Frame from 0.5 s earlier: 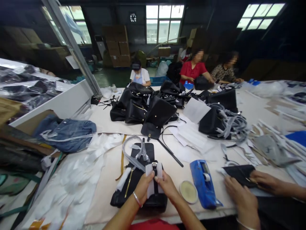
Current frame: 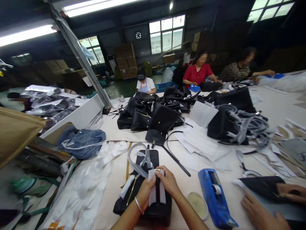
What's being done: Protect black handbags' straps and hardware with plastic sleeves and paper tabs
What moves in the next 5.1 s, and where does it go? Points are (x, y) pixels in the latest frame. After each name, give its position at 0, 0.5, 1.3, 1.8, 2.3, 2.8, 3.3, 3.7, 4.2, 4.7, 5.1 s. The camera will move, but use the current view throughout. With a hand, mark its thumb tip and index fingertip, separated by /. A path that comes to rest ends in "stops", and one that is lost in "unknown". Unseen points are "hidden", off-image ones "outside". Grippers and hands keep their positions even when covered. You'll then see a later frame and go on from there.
white paper tab: (155, 187) (158, 185) (160, 180) (161, 181) (164, 181) (161, 176) (165, 177) (169, 178) (166, 186) (165, 188) (165, 189)
left hand: (156, 176)/(159, 173) (159, 173)/(163, 171) (162, 172)/(165, 176) (165, 178)/(166, 173) (167, 180)/(165, 167) (166, 177)/(166, 176) (165, 179)/(165, 174) (169, 184)/(172, 181) (169, 181)/(167, 177) (168, 183)/(164, 178) (168, 184)/(165, 179)
right hand: (157, 170)/(157, 169) (159, 169)/(159, 169) (163, 171)/(161, 174) (164, 172)/(165, 174) (167, 173)/(165, 175) (167, 173)/(166, 175) (170, 173)/(170, 177) (171, 174)/(172, 178) (171, 176)/(170, 177) (232, 211)/(235, 215) (231, 213)/(232, 222)

